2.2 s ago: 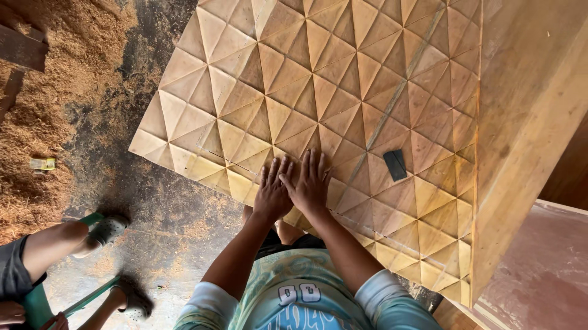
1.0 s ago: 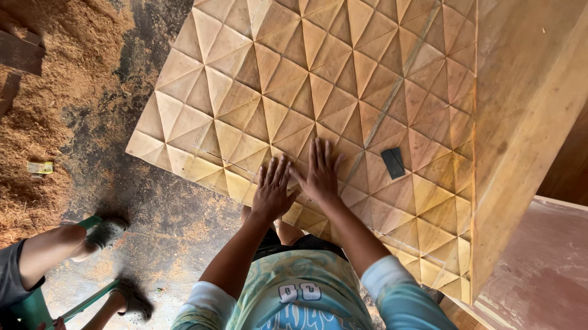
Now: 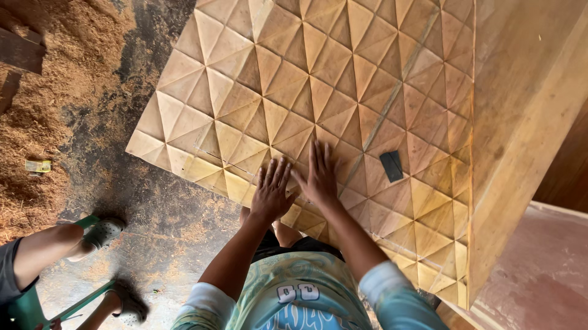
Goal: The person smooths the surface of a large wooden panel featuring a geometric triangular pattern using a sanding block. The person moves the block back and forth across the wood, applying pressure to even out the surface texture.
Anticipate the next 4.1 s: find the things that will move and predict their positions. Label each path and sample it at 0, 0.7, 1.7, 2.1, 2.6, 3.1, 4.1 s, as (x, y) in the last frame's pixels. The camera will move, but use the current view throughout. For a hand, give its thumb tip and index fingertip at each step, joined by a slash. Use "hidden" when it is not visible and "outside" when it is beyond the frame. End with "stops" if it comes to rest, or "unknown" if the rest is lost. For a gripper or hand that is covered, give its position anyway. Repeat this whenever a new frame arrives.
small reddish-brown sanding block: (316, 129) (317, 126) (315, 151) (313, 152) (314, 139) (309, 139) (309, 144)
right hand: (290, 169)/(314, 140) (292, 160)/(314, 134) (312, 165)/(316, 149) (311, 166)/(313, 148) (292, 169)/(312, 141) (291, 166)/(309, 139) (289, 171)/(308, 144)

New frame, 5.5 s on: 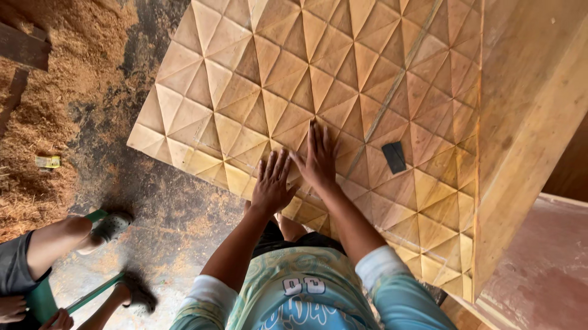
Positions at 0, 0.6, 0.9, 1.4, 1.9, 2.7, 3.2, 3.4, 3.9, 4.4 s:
small reddish-brown sanding block: (312, 125) (309, 148) (309, 149) (317, 122) (311, 144) (307, 139) (317, 121) (308, 138) (311, 133) (314, 119)
left hand: (298, 186)/(289, 155) (299, 184)/(290, 155) (298, 184)/(289, 154) (298, 183)/(289, 153) (287, 180)/(288, 159) (275, 116)/(268, 85) stops
right hand: (292, 156)/(315, 129) (292, 174)/(309, 146) (289, 170)/(308, 140) (289, 157)/(315, 132) (282, 161)/(311, 137) (271, 141)/(310, 133) stops

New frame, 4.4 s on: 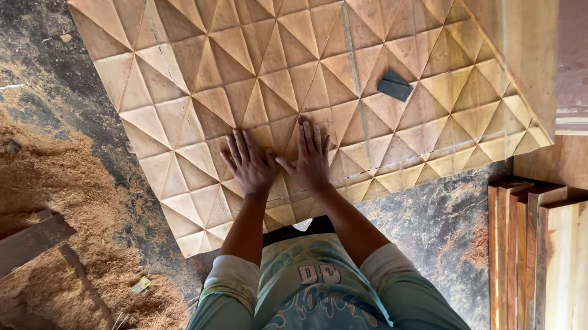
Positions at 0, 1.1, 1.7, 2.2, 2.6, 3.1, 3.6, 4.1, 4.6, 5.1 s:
small reddish-brown sanding block: (302, 122) (309, 124) (324, 139) (313, 129) (310, 126) (314, 127) (320, 139) (308, 127) stops
right hand: (282, 169)/(306, 135) (290, 167)/(313, 134) (319, 175)/(321, 137) (321, 173)/(320, 136) (316, 171)/(318, 132) (313, 171)/(318, 133) (312, 172)/(313, 134) (310, 158)/(313, 129) (316, 137)/(310, 124) (316, 141)/(308, 124)

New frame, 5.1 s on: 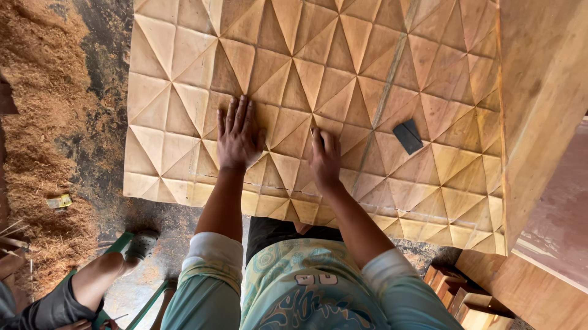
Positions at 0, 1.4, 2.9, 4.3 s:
small reddish-brown sanding block: (313, 132) (319, 153) (313, 155) (310, 157)
right hand: (313, 147)/(314, 127) (320, 159)/(317, 142) (316, 163)/(312, 144) (290, 179)/(312, 152)

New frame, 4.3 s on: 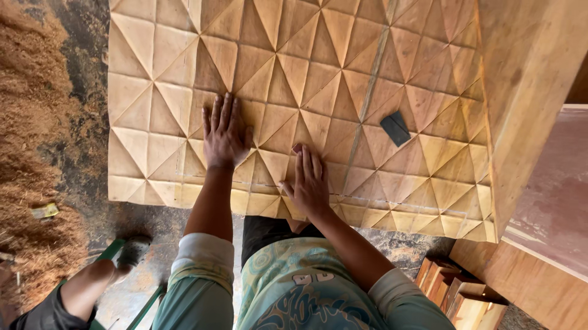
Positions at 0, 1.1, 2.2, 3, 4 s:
small reddish-brown sanding block: (299, 151) (297, 149) (297, 147) (297, 146) (312, 121)
right hand: (280, 174)/(300, 146) (271, 171)/(297, 138) (270, 169)/(298, 136) (269, 167)/(298, 134) (285, 157)/(312, 127)

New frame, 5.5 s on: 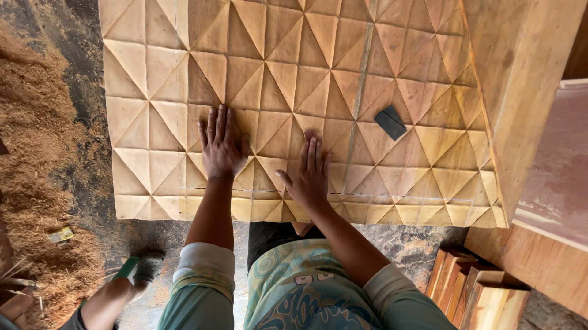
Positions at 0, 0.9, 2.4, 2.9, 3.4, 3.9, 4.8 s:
small reddish-brown sanding block: (311, 137) (308, 152) (277, 142) (284, 130) (286, 124) (292, 126) (286, 127)
left hand: (245, 134)/(227, 107) (244, 135)/(228, 107) (278, 167)/(274, 146) (290, 169)/(280, 136) (285, 151)/(285, 125) (279, 140)/(290, 124) (276, 143)/(286, 125)
right hand: (278, 161)/(309, 131) (330, 164)/(340, 156) (330, 128)/(348, 106) stops

